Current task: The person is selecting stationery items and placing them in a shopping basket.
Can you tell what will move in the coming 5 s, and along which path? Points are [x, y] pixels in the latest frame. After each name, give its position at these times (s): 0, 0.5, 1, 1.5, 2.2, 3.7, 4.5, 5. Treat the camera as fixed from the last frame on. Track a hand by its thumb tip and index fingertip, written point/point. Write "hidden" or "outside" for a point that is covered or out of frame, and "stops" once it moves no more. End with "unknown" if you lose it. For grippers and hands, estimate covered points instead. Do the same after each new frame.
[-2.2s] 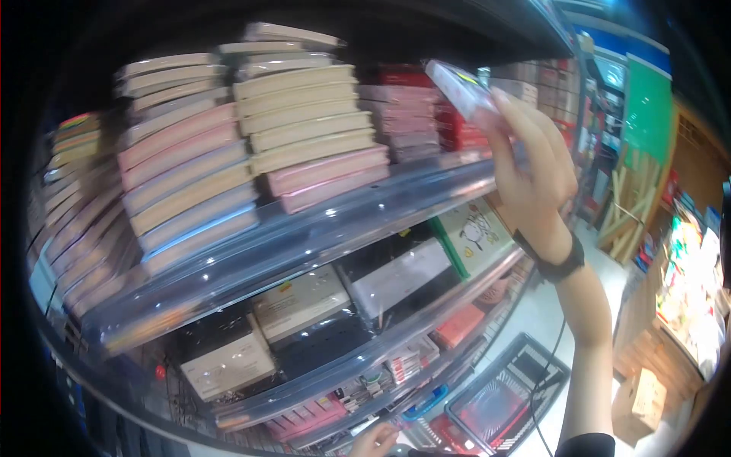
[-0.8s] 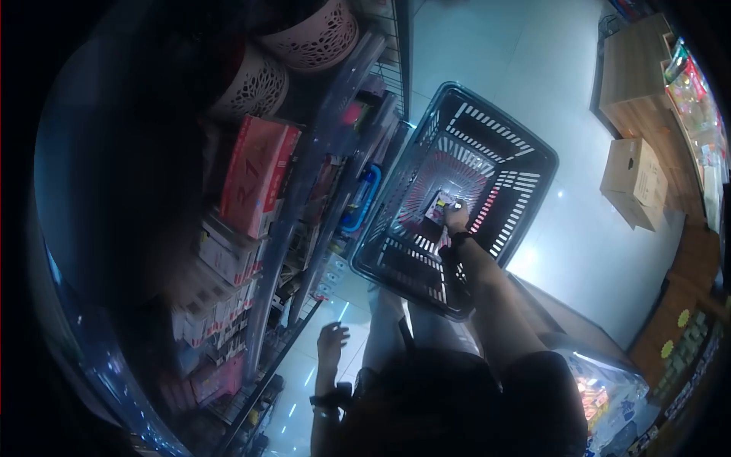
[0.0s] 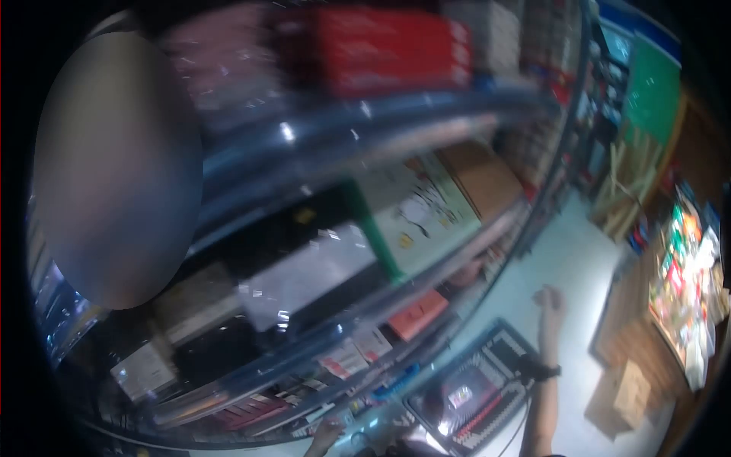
small white and pink cartoon notebook: [157, 41] [157, 41] [394, 121] [439, 408] [460, 399] stops
small white and pink cartoon notebook: [236, 44] [236, 44] [236, 44] [236, 44] [236, 44] [236, 44] [433, 331] [445, 403]
left hand: [341, 426]/[337, 421] [326, 437]/[328, 433] [351, 426]/[352, 417] [425, 415]/[430, 413] [434, 407]/[434, 402] [330, 426]/[328, 419] [358, 422]/[364, 417] [435, 409]/[441, 402]
right hand: [547, 290]/[544, 287] [200, 41]/outside [478, 262]/[465, 304] [441, 438]/[446, 423] [463, 400]/[470, 401] [256, 136]/[209, 63] [446, 403]/[435, 410] [451, 427]/[452, 410]

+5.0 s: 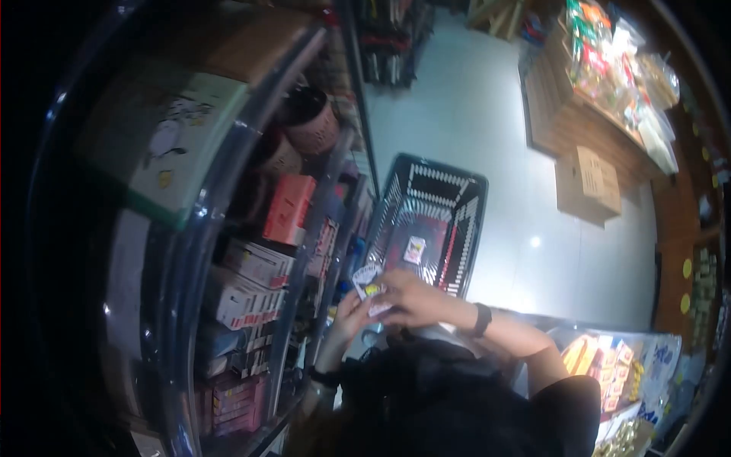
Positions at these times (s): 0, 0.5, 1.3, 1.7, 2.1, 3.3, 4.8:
small white and pink cartoon notebook: [371, 289] [418, 255] [415, 250] [413, 253] [413, 253] [413, 253] hidden
small white and pink cartoon notebook: hidden hidden hidden hidden hidden [354, 297] [416, 246]
left hand: [368, 299]/[371, 286] [392, 279]/[387, 274] [361, 313]/[360, 307] [323, 344]/[320, 337] [304, 369]/[300, 362] [358, 304]/[360, 289] [410, 251]/[404, 244]
right hand: [389, 315]/[377, 297] [423, 251]/[430, 245] [422, 246]/[429, 244] [349, 163]/[351, 154] unknown

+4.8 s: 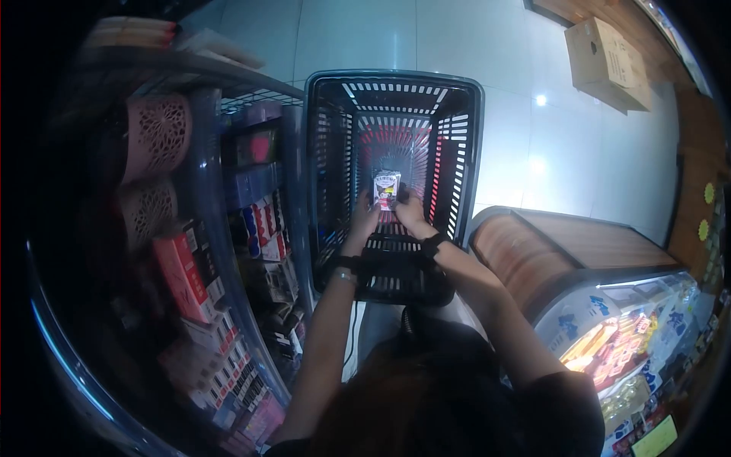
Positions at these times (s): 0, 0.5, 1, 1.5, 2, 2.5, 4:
small lavender notebook: hidden hidden hidden hidden outside outside [388, 192]
left hand: [378, 200]/[369, 189] [314, 324]/[315, 315] [304, 379]/[301, 372] [312, 398]/[308, 391] [338, 418]/[334, 412] outside/[288, 451] [376, 205]/[374, 194]
right hand: [392, 199]/[403, 187] [386, 246]/[379, 251] unknown

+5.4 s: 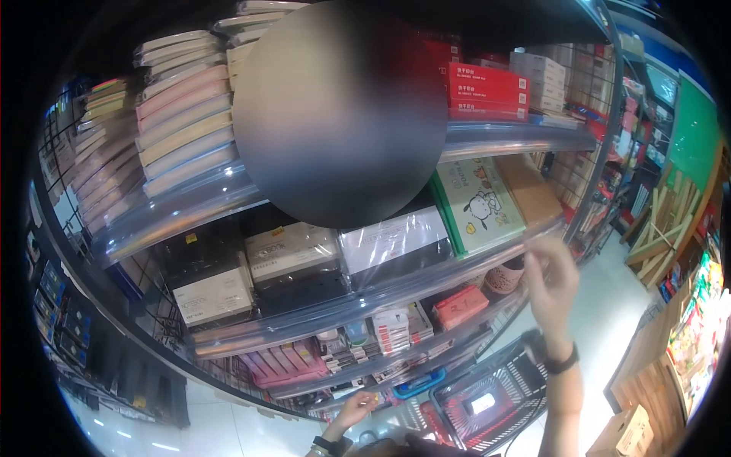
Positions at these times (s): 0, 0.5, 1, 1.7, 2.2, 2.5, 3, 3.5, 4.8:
small lavender notebook: hidden hidden [420, 48] [474, 400] [488, 405] [489, 402] [484, 402] [483, 402] [492, 405]
left hand: [373, 402]/[374, 396] [364, 409]/[364, 402] [372, 410]/[376, 405] [467, 399]/[471, 403] [485, 403]/[486, 397] [482, 402]/[484, 396] [482, 400]/[483, 395] [481, 399]/[481, 395] [486, 405]/[485, 400]
right hand: [531, 257]/[533, 249] [369, 100]/[389, 87] [428, 59]/[439, 28] [472, 413]/[479, 404] [491, 408]/[493, 407] [489, 402]/[491, 403] [487, 403]/[488, 409] [485, 403]/[486, 410] [495, 406]/[493, 411]

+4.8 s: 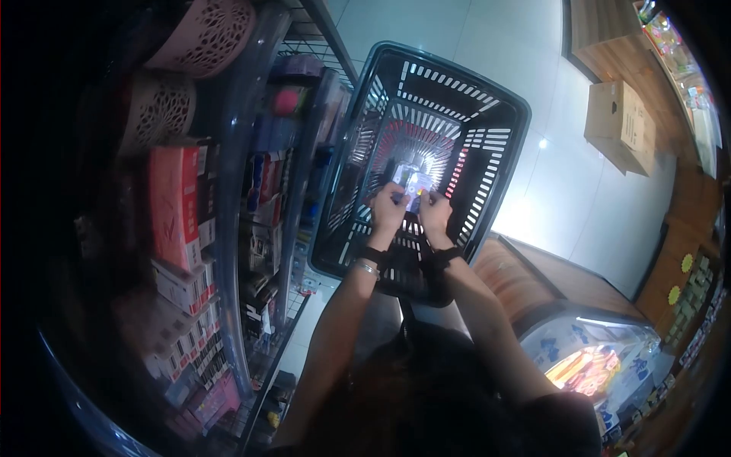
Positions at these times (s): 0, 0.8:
small lavender notebook: [418, 190] outside
left hand: [408, 197]/[401, 191] [243, 419]/[232, 408]
right hand: [423, 190]/[428, 193] outside

